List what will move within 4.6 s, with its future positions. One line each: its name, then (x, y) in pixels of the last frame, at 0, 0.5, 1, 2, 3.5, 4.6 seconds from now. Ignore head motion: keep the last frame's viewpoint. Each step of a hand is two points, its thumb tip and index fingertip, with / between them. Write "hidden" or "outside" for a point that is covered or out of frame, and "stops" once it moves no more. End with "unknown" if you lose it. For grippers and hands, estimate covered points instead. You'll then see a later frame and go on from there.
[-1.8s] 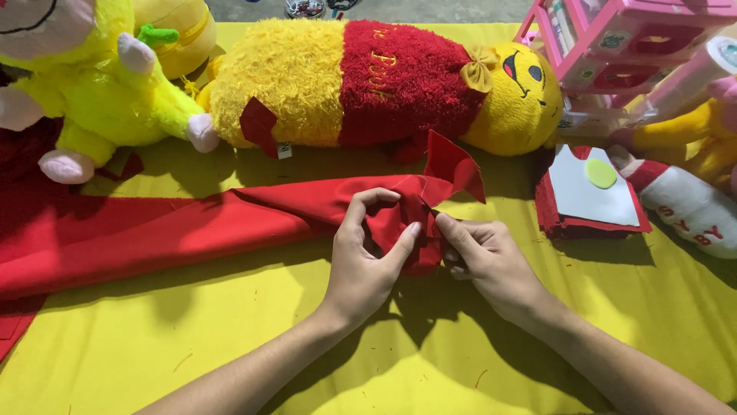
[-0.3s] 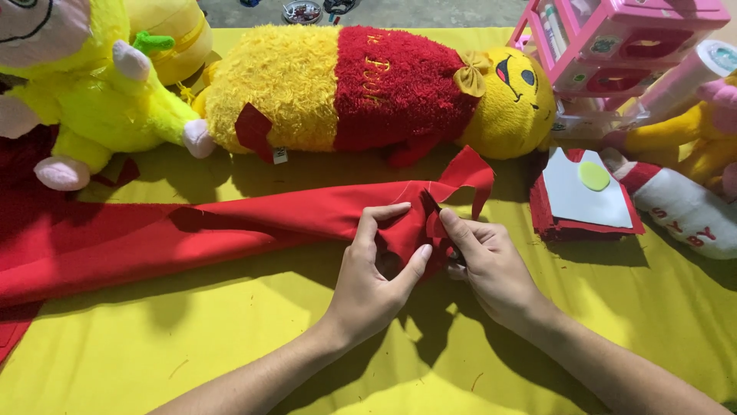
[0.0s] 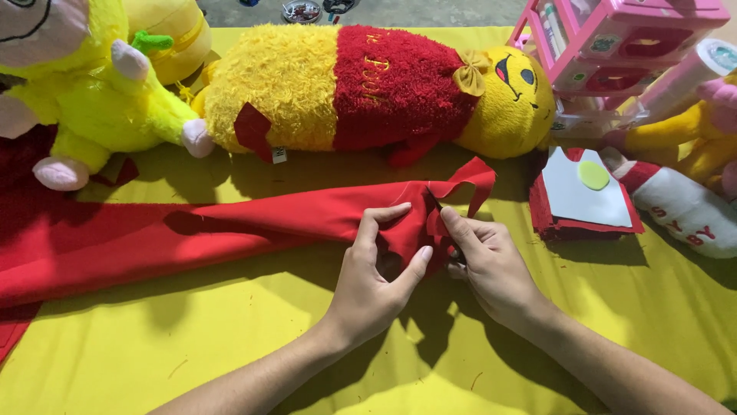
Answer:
long red fabric piece: (248, 227) (250, 227) (247, 229) (252, 277) (230, 256) (233, 255)
black thread snips: (440, 210) (445, 209) (443, 208) (484, 204) (435, 221) (432, 219)
left hand: (428, 250)/(409, 210) (430, 252)/(411, 209) (434, 258)/(413, 209) (475, 204)/(463, 170) (393, 190)/(393, 137) (413, 228)/(419, 183)
right hand: (446, 210)/(466, 251) (449, 208)/(475, 250) (450, 208)/(467, 251) (465, 214)/(474, 221) (442, 227)/(425, 223) (431, 226)/(410, 211)

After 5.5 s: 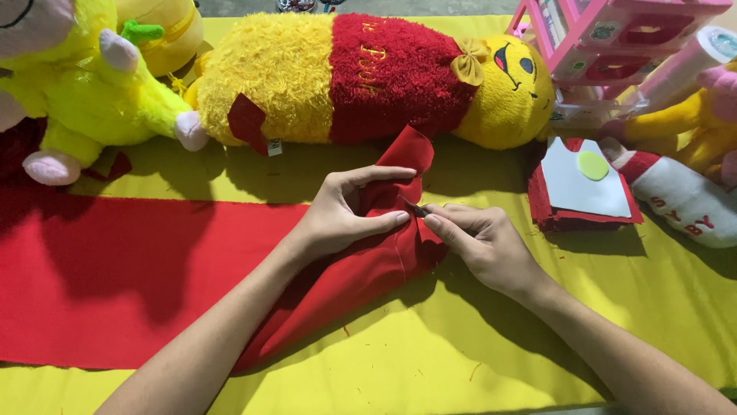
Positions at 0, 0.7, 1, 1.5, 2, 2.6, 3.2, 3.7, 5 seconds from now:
long red fabric piece: (225, 251) (225, 252) (226, 252) (224, 253) (225, 253) (223, 257) (220, 256) (236, 251) (239, 224)
black thread snips: (424, 213) (421, 213) (422, 212) (429, 207) (453, 209) (499, 196) (454, 215) (484, 197) (470, 211)
left hand: (409, 221)/(412, 171) (408, 223)/(414, 173) (410, 225)/(416, 173) (407, 216)/(410, 160) (400, 214)/(409, 156) (403, 220)/(403, 134) (416, 242)/(434, 143) (429, 319)/(386, 301) (411, 222)/(398, 209)
right hand: (421, 219)/(399, 199) (421, 218)/(401, 205) (422, 218)/(400, 218) (441, 213)/(421, 211) (428, 220)/(450, 207) (464, 193)/(478, 183) (423, 231)/(440, 221) (443, 201)/(471, 206) (444, 198)/(433, 213)

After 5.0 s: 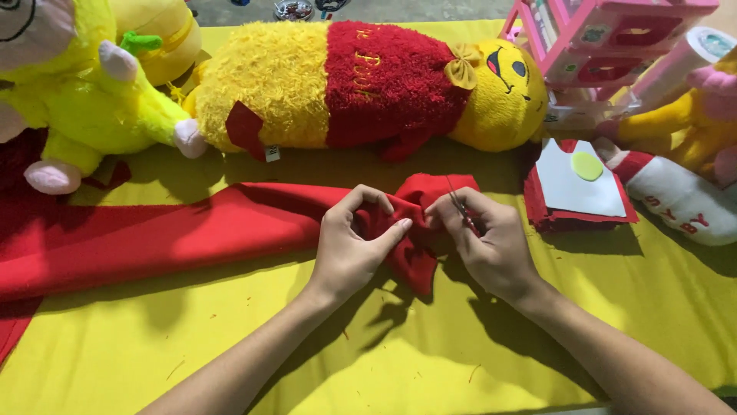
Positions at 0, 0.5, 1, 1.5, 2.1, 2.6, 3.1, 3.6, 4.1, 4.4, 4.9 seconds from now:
black thread snips: (464, 212) (450, 203) (456, 211) (444, 215) (428, 220) (428, 213) (432, 212) stops
left hand: (406, 224)/(393, 211) (396, 216)/(388, 203) (405, 228)/(398, 216) (395, 217)/(389, 218) (388, 202)/(379, 203) (378, 193)/(367, 192) (401, 210)/(382, 198) (399, 209)/(378, 196) (399, 209)/(377, 195) (401, 210)/(379, 195) (405, 213)/(383, 196)
right hand: (438, 199)/(427, 214) (444, 207)/(423, 214) (439, 213)/(439, 203) (441, 222)/(432, 204) (434, 230)/(409, 238) (440, 210)/(446, 252) (437, 206)/(441, 246) (437, 210)/(441, 244) stops

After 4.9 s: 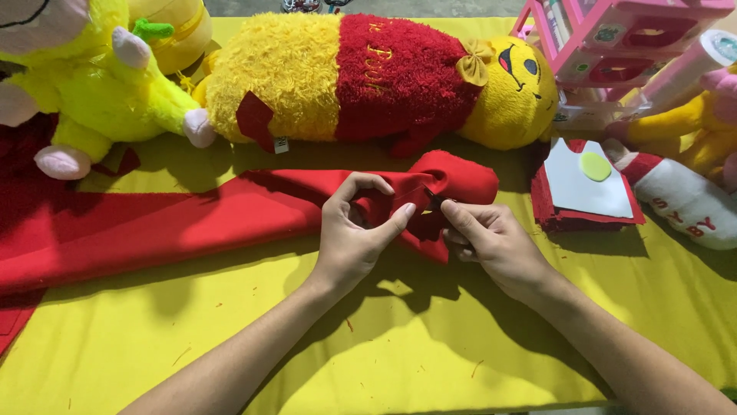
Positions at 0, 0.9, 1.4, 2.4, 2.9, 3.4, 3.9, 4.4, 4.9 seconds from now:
long red fabric piece: (244, 214) (245, 210) (237, 208) (237, 203) stops
black thread snips: (441, 204) (447, 206) (512, 247) (447, 225) (442, 227) (449, 222) (439, 225) stops
left hand: (414, 207)/(392, 190) (410, 208)/(392, 188) (399, 212)/(392, 197) (396, 225)/(403, 191) (403, 234)/(407, 192) (401, 224)/(402, 181) (405, 238)/(412, 195) (404, 245)/(415, 200) (404, 247)/(416, 203)
right hand: (450, 206)/(443, 237) (450, 197)/(455, 239) (514, 219)/(460, 256) (453, 222)/(457, 260) (451, 227)/(461, 261) (457, 222)/(469, 257) (450, 227)/(458, 260) stops

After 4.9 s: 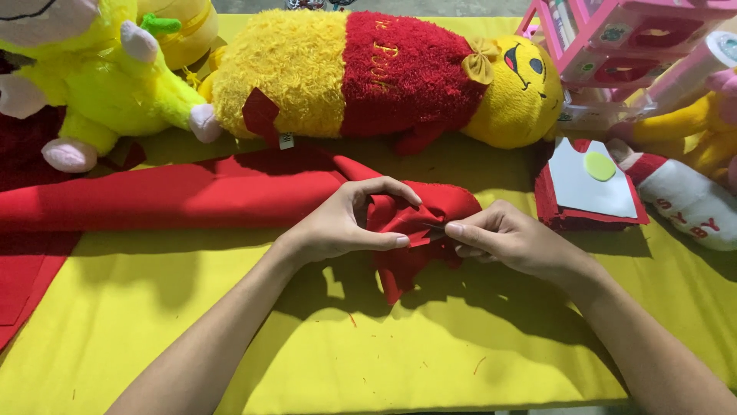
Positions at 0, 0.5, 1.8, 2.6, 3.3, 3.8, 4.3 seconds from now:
right hand: (451, 229)/(465, 261) (452, 231)/(452, 260) (450, 232)/(452, 260) (444, 232)/(427, 250) (445, 231)/(424, 241) (444, 229)/(420, 229) (438, 229)/(419, 244)

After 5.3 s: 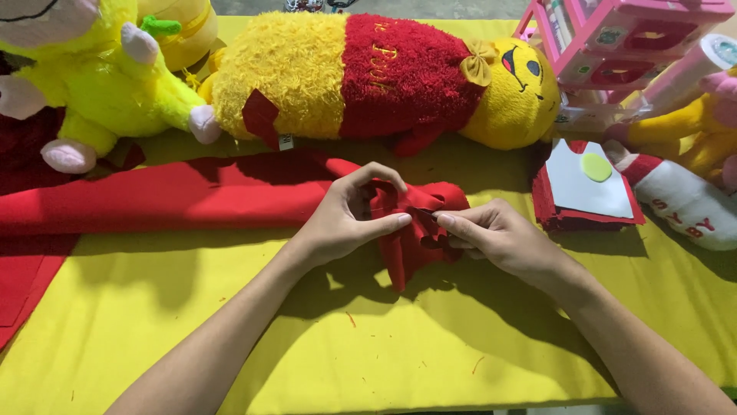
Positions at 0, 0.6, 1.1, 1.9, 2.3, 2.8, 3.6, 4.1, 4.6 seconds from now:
left hand: (406, 218)/(405, 187) (413, 232)/(420, 198) (412, 233)/(421, 195) (412, 236)/(423, 197) (411, 232)/(421, 184) (411, 232)/(421, 185) (412, 228)/(422, 180) (412, 225)/(419, 174) (412, 224)/(419, 172)
right hand: (440, 221)/(413, 218) (441, 228)/(416, 231) (436, 227)/(413, 232) (439, 230)/(419, 230) (437, 225)/(412, 236) (432, 224)/(408, 230) (433, 227)/(411, 223) (434, 220)/(411, 213) (436, 223)/(415, 219)

